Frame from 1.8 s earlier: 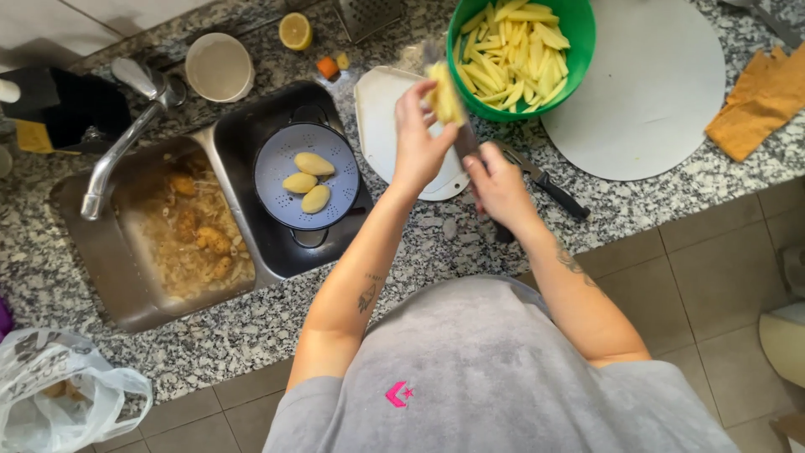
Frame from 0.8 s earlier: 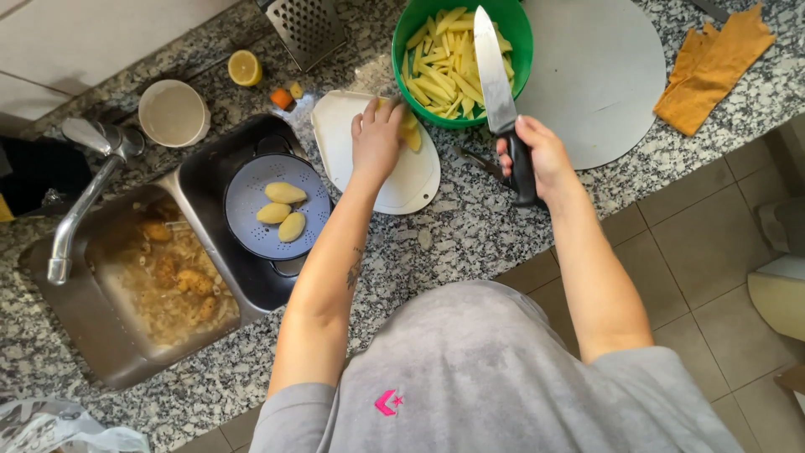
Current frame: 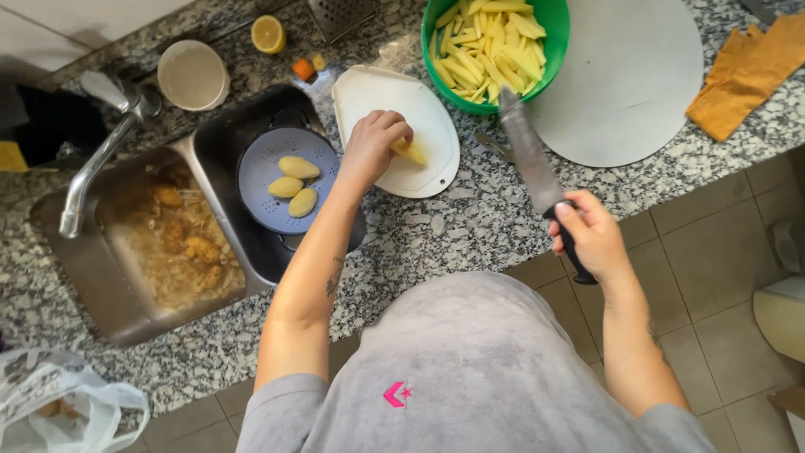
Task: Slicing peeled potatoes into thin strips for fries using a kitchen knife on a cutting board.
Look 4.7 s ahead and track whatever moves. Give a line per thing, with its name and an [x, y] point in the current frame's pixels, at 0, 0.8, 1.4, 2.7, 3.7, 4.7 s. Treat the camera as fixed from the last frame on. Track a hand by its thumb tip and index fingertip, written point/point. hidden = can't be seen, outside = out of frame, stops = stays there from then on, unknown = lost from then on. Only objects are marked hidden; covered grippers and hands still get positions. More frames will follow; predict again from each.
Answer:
large black-handled kitchen knife: [543, 186] [453, 184] [433, 169] [411, 164] [403, 167] [399, 169]
stack of potato slices: [409, 151] [392, 148] [396, 151] [392, 154] [391, 156] [394, 146]
left hand: [395, 151]/[405, 140] [403, 162]/[378, 132] [387, 144]/[383, 141] [389, 148]/[381, 142] [382, 158]/[379, 150] [381, 157]/[375, 155]
right hand: [560, 205]/[555, 200] [471, 214]/[475, 203] [451, 196]/[454, 185] [429, 193]/[436, 192] [420, 197]/[427, 196] [415, 195]/[424, 197]

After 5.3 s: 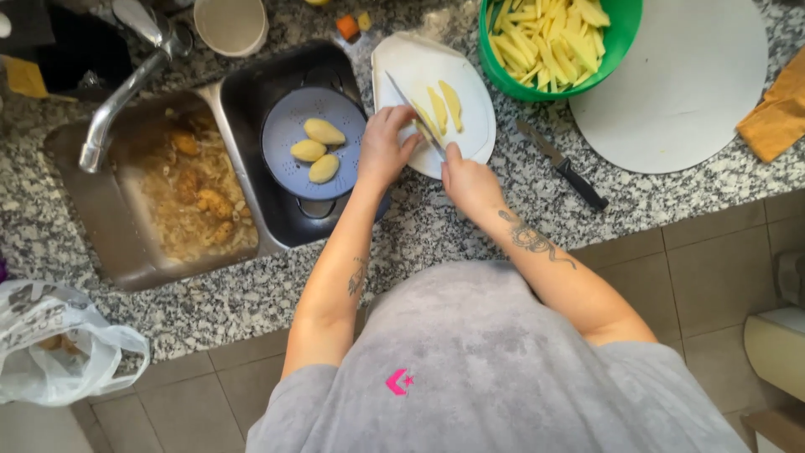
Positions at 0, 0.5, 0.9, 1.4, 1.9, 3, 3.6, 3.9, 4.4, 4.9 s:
large black-handled kitchen knife: [430, 137] [464, 123] [525, 86] [575, 148] [542, 197] [523, 221] [514, 216] [503, 179] [479, 149] [471, 147]
stack of potato slices: [433, 116] [434, 111] [450, 98] [453, 93] hidden hidden hidden hidden hidden hidden
peeled potato: [323, 169] [323, 169] [323, 169] [323, 169] [323, 169] [323, 169] [324, 147] [425, 110] [440, 118] [437, 119]
left hand: [422, 135]/[414, 115] [418, 127]/[410, 110] [482, 108]/[448, 74] [456, 110]/[448, 79] [444, 103]/[446, 84] [304, 156]/[306, 145] [336, 161]/[317, 131] [439, 123]/[419, 91] [435, 114]/[435, 97] [440, 117]/[429, 99]
right hand: [442, 167]/[450, 163] [475, 160]/[484, 140] [524, 126]/[533, 116] [595, 162]/[584, 166] [560, 208]/[551, 211] [541, 237]/[538, 235] [525, 237]/[525, 231] [505, 209]/[514, 195] [494, 183]/[499, 171] [482, 182]/[490, 177]

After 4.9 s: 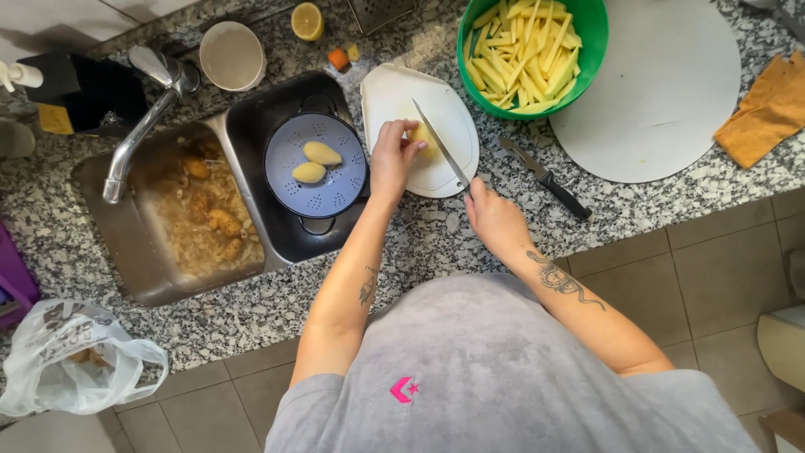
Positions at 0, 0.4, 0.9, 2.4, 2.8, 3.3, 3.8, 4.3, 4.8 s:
large black-handled kitchen knife: [455, 167] [440, 151] [443, 150] [438, 149] [431, 153] [426, 149] [431, 144] [428, 152] [447, 141]
right hand: [467, 199]/[475, 194] [450, 179]/[457, 179] [454, 183]/[463, 179] [449, 179]/[456, 178] [443, 184]/[451, 182] [441, 180]/[447, 178] [442, 173]/[445, 159] [443, 183]/[446, 172] [459, 177]/[465, 172]

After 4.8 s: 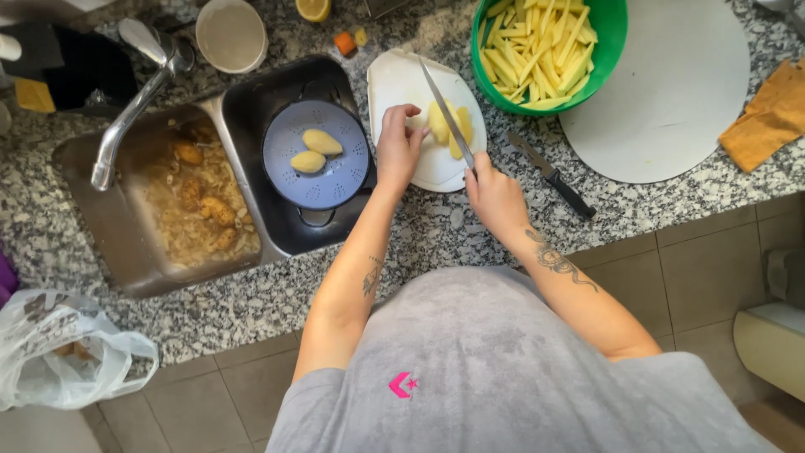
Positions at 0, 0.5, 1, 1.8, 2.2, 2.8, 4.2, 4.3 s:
large black-handled kitchen knife: [458, 135] [476, 159] [468, 160] [458, 161] [457, 158] [442, 157] [531, 199] [514, 203]
peeled potato: [425, 131] [414, 136] [421, 131] [418, 131] [418, 128] [413, 132] [433, 143] [428, 147]
left hand: [425, 127]/[417, 112] [407, 149]/[408, 129] [412, 139]/[415, 126] [411, 140]/[413, 128] [414, 140]/[414, 125] [412, 143]/[409, 109] [423, 158]/[437, 131] [418, 161]/[428, 139]
right hand: [469, 173]/[474, 168] [495, 188]/[503, 185] [497, 188]/[504, 187] [484, 186]/[489, 186] [480, 184]/[483, 183] [462, 184]/[466, 186] [548, 237]/[544, 218] [533, 236]/[530, 220]

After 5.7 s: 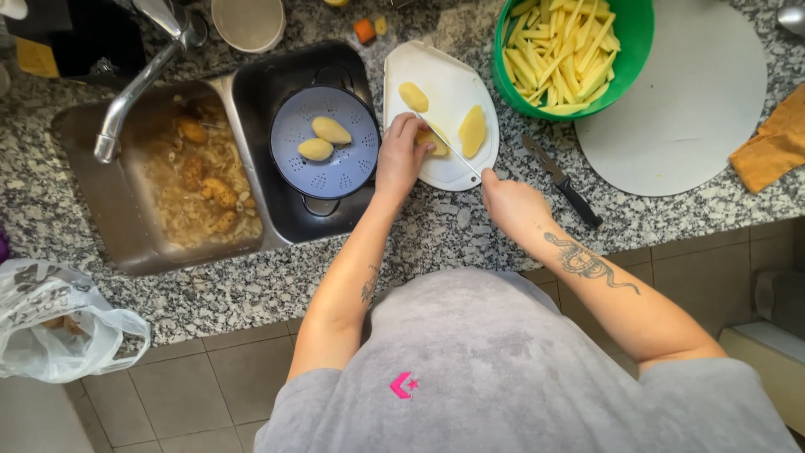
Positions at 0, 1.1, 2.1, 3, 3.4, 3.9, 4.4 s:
large black-handled kitchen knife: [462, 159] [458, 164] [455, 165] [447, 168] [445, 165] [510, 115] [578, 188]
peeled potato: [434, 143] [434, 146] [435, 148] [429, 146] [425, 144] [427, 147] [448, 115]
left hand: [433, 145]/[426, 130] [427, 149]/[426, 148] [427, 149]/[423, 147] [422, 147]/[420, 149] [422, 145]/[420, 148] [422, 154]/[420, 144] [456, 120]/[438, 106]
right hand: [488, 191]/[492, 190] [480, 191]/[486, 193] [475, 195]/[480, 194] [466, 196]/[472, 197] [465, 196]/[470, 187] [513, 150]/[522, 150] [582, 193]/[576, 196]

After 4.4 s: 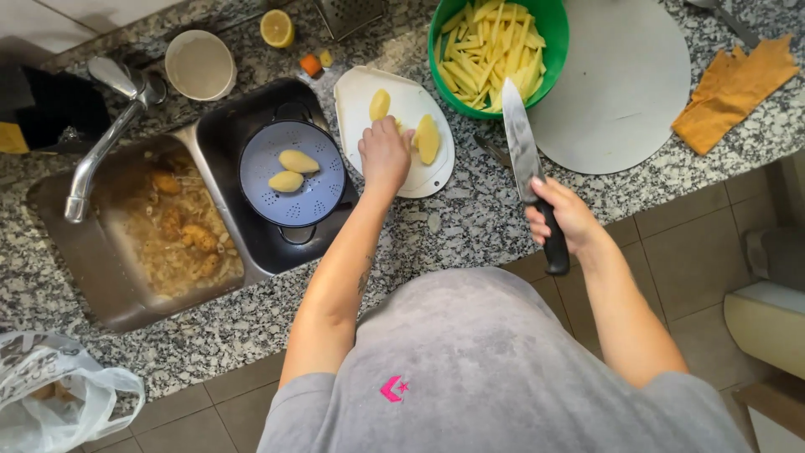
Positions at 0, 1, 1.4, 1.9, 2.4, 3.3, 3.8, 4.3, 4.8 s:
large black-handled kitchen knife: [530, 176] [554, 191] [502, 191] [429, 174] [422, 160] [415, 164] [409, 161] [407, 165] [410, 154]
stack of potato slices: [428, 138] [433, 138] [399, 159] [395, 159] [395, 157] [394, 157] stops
left hand: [410, 132]/[391, 123] [435, 149]/[424, 126] [395, 166]/[396, 152] [391, 161]/[384, 153] [390, 159]/[383, 152] [385, 157]/[383, 153] [396, 167]/[381, 153] [394, 165]/[380, 155] [385, 163]/[374, 155]
right hand: [534, 180]/[530, 184] [554, 203]/[551, 202] [504, 213]/[507, 214] [450, 197]/[458, 201] [455, 179]/[458, 174] [443, 183]/[447, 182] [434, 186]/[440, 182] [432, 186]/[439, 189] [431, 177]/[438, 178]

